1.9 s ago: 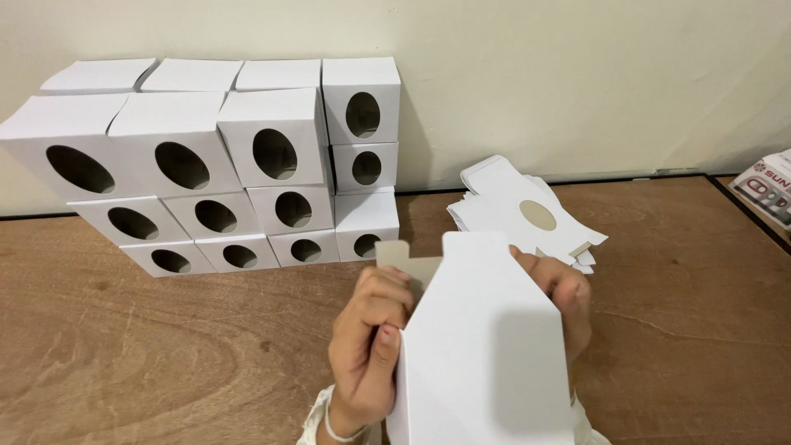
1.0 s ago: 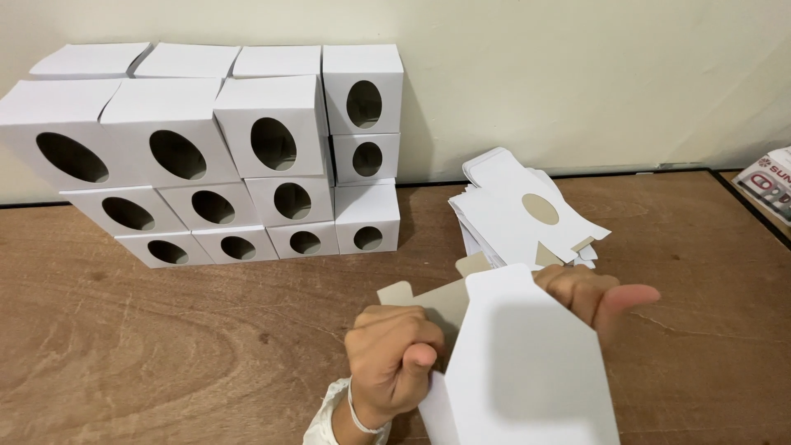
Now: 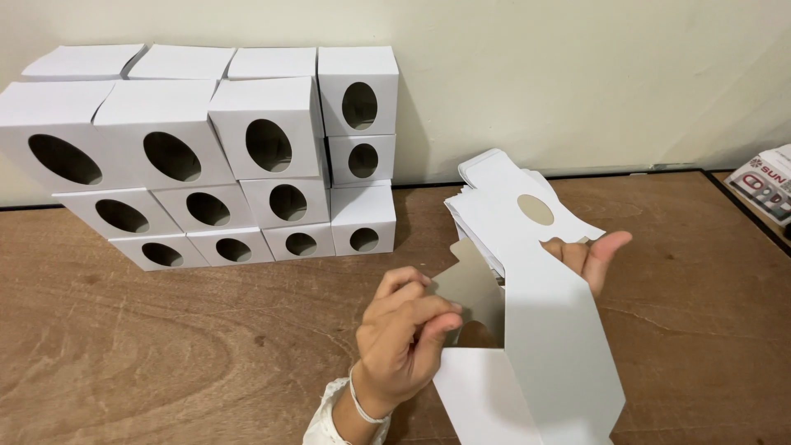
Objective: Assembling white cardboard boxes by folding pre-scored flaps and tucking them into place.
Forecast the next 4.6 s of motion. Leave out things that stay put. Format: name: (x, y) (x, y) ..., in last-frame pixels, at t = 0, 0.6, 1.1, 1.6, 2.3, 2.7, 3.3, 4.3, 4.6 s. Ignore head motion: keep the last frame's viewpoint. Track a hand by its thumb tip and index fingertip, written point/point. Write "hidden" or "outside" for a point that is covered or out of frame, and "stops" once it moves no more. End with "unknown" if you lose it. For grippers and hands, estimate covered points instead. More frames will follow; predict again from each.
white cardboard box with oval window: (519, 346) (499, 351) (477, 350) (498, 352) (504, 362) (467, 334) (472, 344) (448, 335) (440, 333)
left hand: (456, 319)/(452, 311) (426, 330)/(410, 361) (402, 364)/(411, 383) (436, 399)/(437, 380) (445, 354)/(476, 292) (400, 326)/(440, 260) (369, 366)/(451, 286) (432, 300)/(444, 289) (412, 292)/(420, 289)
right hand: (591, 251)/(538, 290) (606, 259)/(544, 304) (615, 284)/(541, 317) (693, 361)/(593, 352) (651, 444)/(581, 397) (600, 342)/(607, 339) (497, 325)/(471, 328) (458, 293)/(449, 283) (451, 288)/(439, 279)

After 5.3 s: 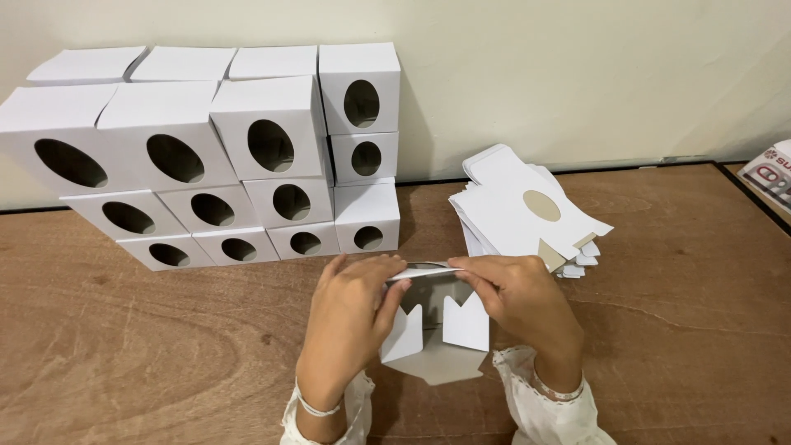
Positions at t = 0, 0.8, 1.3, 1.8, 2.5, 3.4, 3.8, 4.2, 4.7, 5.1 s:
white cardboard box with oval window: (433, 319) (448, 320) (430, 348) (451, 344) (435, 263) (430, 234) (458, 239) (467, 240) (461, 235) (465, 247)
left hand: (402, 284)/(406, 270) (405, 282)/(393, 306) (420, 298)/(420, 292) (442, 299)/(428, 302) (399, 262)/(401, 258) (380, 267)/(376, 258) (413, 280)/(403, 274) (420, 282)/(415, 278) (418, 277)/(411, 275) (430, 287)/(420, 285)
right hand: (462, 275)/(450, 261) (484, 274)/(460, 262) (444, 298)/(470, 303) (447, 290)/(451, 292) (460, 297)/(482, 296) (468, 283)/(488, 195) (468, 299)/(508, 196) (470, 273)/(515, 183) (485, 290)/(511, 190) (520, 250)/(523, 275)

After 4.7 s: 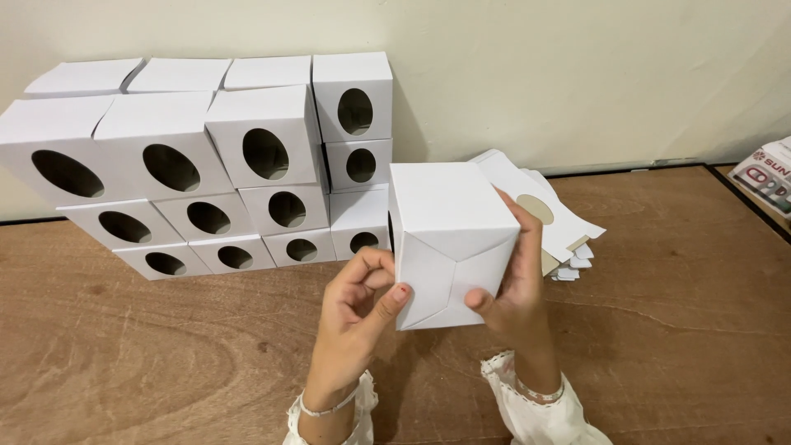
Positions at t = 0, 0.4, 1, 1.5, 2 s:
white cardboard box with oval window: (450, 242) (454, 254) (437, 243) (421, 236) (400, 232)
left hand: (408, 285)/(401, 283) (420, 294)/(411, 292) (401, 271)/(393, 274) (383, 267)/(374, 266) (354, 261)/(349, 258)
right hand: (473, 296)/(498, 198) (508, 256)/(513, 281) (481, 251)/(500, 291) (468, 261)/(477, 291) (441, 281)/(453, 305)

